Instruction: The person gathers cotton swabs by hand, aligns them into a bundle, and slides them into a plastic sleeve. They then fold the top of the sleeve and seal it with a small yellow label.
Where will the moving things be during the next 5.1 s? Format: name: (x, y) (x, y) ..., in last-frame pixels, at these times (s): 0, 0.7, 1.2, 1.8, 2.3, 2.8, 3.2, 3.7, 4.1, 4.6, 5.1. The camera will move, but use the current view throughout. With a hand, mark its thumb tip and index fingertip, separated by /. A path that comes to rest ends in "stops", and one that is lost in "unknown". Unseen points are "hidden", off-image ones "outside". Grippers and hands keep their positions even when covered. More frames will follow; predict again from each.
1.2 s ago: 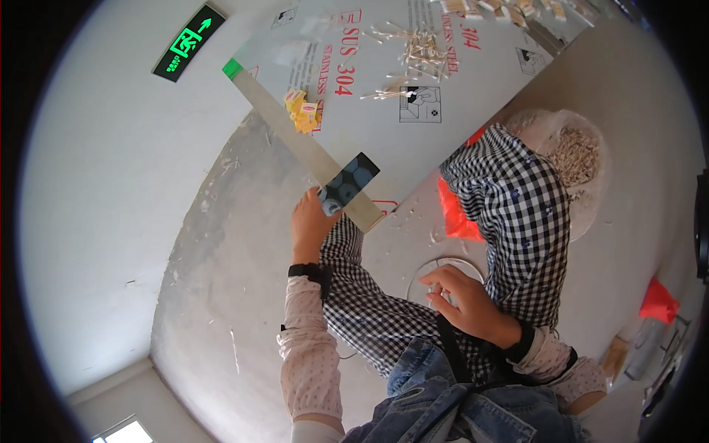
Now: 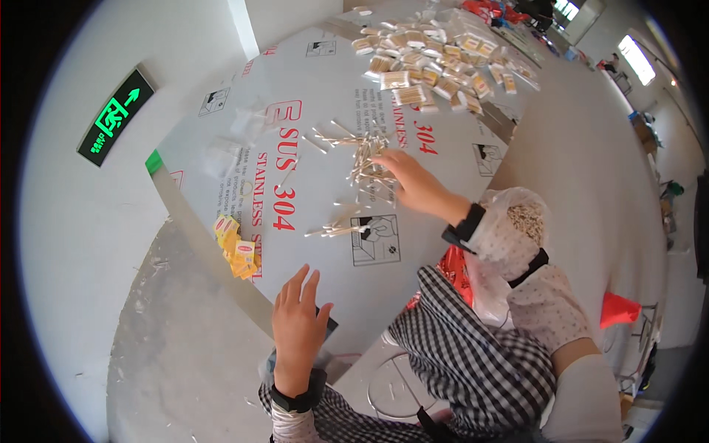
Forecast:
bundle of cotton swabs: (338, 230) (337, 266) (329, 278) (326, 288) (324, 284) (334, 289) (329, 276) (334, 276) (329, 273) (329, 277) (342, 280)
small bunch of loose cotton swabs: hidden (355, 197) (326, 225) (323, 226) (323, 226) (324, 219) stops
left hand: (328, 310)/(311, 273) (324, 289)/(324, 273) (322, 297)/(319, 287) (300, 277)/(294, 272) (333, 309)/(320, 291) (326, 307)/(322, 300) (330, 289)/(325, 282) (331, 294)/(329, 284) (326, 293)/(316, 281) (321, 293)/(312, 279) (336, 301)/(332, 288)
right hand: (392, 183)/(376, 160) (363, 225)/(344, 215) (359, 250)/(337, 241) (350, 296)/(345, 290) (340, 301)/(335, 295) (337, 249)/(333, 241) (338, 270)/(337, 262) (355, 282)/(348, 273) (355, 272)/(351, 266) (359, 285)/(354, 278) (356, 251)/(349, 246)

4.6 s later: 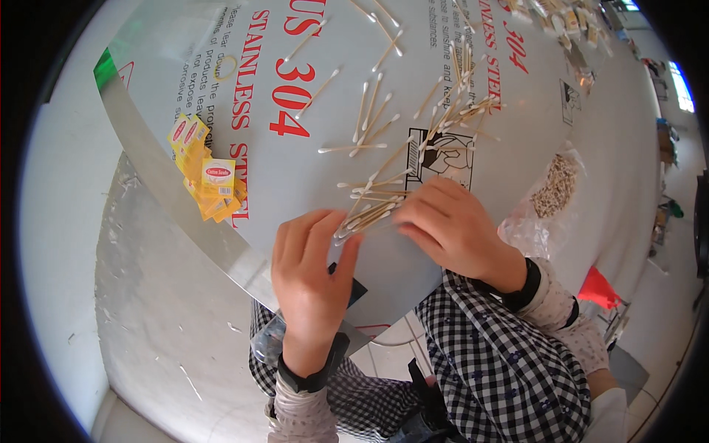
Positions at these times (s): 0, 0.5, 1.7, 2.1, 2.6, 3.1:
bundle of cotton swabs: (368, 217) (385, 222) (379, 216) (379, 218) (367, 223) (376, 213)
left hand: (349, 238)/(340, 219) (368, 248)/(368, 233) (427, 271)/(360, 218) (425, 267)/(363, 215) (283, 286)/(254, 234) (310, 225)/(275, 178)
right hand: (405, 230)/(404, 222) (412, 178)/(406, 171) (414, 188)/(415, 178) (393, 207)/(393, 193) (411, 245)/(408, 236) (398, 158)/(384, 148)

